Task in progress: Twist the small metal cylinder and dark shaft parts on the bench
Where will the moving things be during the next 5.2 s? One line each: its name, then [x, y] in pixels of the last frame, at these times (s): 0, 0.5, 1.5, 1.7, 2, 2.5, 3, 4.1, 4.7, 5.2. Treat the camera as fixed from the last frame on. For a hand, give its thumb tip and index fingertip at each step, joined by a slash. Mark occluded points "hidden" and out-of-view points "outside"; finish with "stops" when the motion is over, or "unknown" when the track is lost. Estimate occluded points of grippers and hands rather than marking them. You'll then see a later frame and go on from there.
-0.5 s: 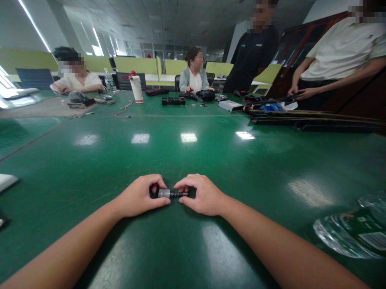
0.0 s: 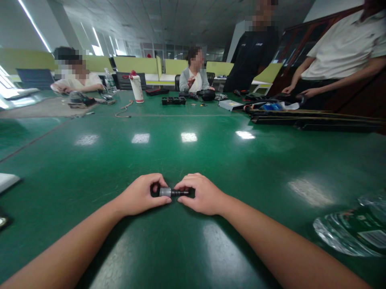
right hand: [180, 201]/[174, 193] [179, 201]/[173, 193] [178, 201]/[174, 191] [178, 200]/[176, 193] [178, 200]/[177, 194] [180, 198]/[180, 193] [184, 193]/[184, 190] [183, 196]/[175, 187] [181, 196]/[177, 192] [179, 198]/[175, 193]

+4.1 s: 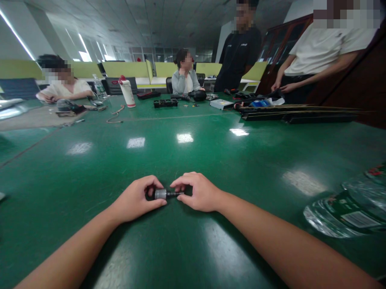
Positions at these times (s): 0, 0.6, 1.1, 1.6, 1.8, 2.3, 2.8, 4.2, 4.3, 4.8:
black spring with end cap: [184, 192] [183, 192] [181, 193] [182, 194] [182, 193] [184, 192] [192, 186] [184, 192] stops
right hand: [179, 198]/[171, 190] [177, 198]/[173, 194] [175, 200]/[171, 196] [177, 200]/[174, 196] [177, 200]/[174, 196] [178, 198]/[178, 194] [187, 192]/[186, 190] [180, 203]/[172, 194] stops

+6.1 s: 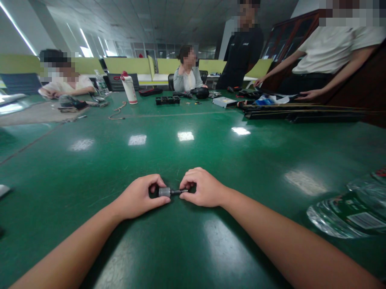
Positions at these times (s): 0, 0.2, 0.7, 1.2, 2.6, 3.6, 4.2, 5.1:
black spring with end cap: [188, 189] [190, 188] [196, 183] [193, 185] [187, 189] stops
right hand: [181, 197]/[182, 193] [183, 196]/[185, 192] [191, 188]/[191, 187] [187, 191]/[188, 190] [182, 197]/[174, 188] [176, 198]/[174, 193] [178, 198]/[177, 194] [180, 198]/[177, 194]

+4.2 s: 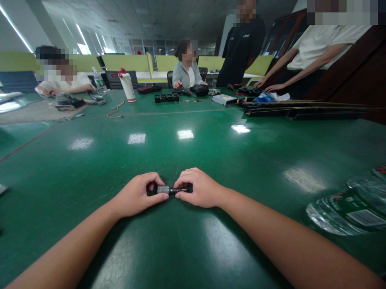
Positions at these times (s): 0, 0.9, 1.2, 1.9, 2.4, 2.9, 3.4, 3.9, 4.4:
black spring with end cap: [184, 189] [185, 189] [184, 189] [186, 189] [187, 189] [187, 188] [194, 182] [184, 189] [183, 188]
right hand: [177, 196]/[176, 192] [178, 196]/[175, 192] [178, 196]/[175, 192] [180, 195]/[176, 193] [182, 195]/[179, 193] [180, 197]/[181, 192] [190, 187]/[189, 185] [178, 196]/[171, 189] [175, 193]/[170, 190]

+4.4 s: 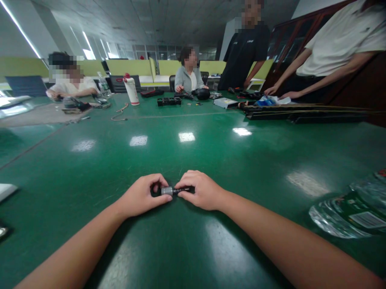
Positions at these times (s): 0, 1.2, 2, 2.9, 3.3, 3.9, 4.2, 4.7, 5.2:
metal cylinder with dark shaft: [166, 191] [165, 191] [165, 190] [165, 191] [164, 191] [160, 187] [161, 186] [160, 187] [162, 184]
black spring with end cap: [186, 189] [183, 190] [184, 189] [185, 189] [187, 188] [191, 182] [189, 182] [186, 185] [184, 183]
left hand: [171, 198]/[167, 191] [168, 198]/[165, 190] [169, 197]/[166, 191] [167, 198]/[164, 192] [166, 196]/[163, 191] [163, 193]/[159, 188] [164, 192]/[161, 187] [163, 193]/[160, 186] [166, 191]/[162, 185]
right hand: [179, 194]/[174, 191] [177, 199]/[172, 190] [177, 198]/[173, 190] [179, 196]/[176, 192] [180, 194]/[178, 190] [186, 185]/[184, 184] [182, 187]/[177, 180] [181, 192]/[172, 181] [180, 191]/[173, 182]

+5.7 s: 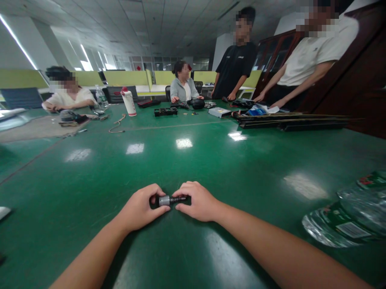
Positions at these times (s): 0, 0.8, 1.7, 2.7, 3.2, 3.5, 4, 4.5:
black spring with end cap: [183, 199] [185, 198] [191, 189] [186, 196] [185, 199] stops
right hand: [177, 209]/[172, 199] [179, 204]/[178, 200] [190, 193]/[186, 192] [180, 200]/[174, 193] [179, 204]/[174, 199] [178, 205]/[174, 199] [177, 207]/[174, 201] [178, 207]/[176, 202]

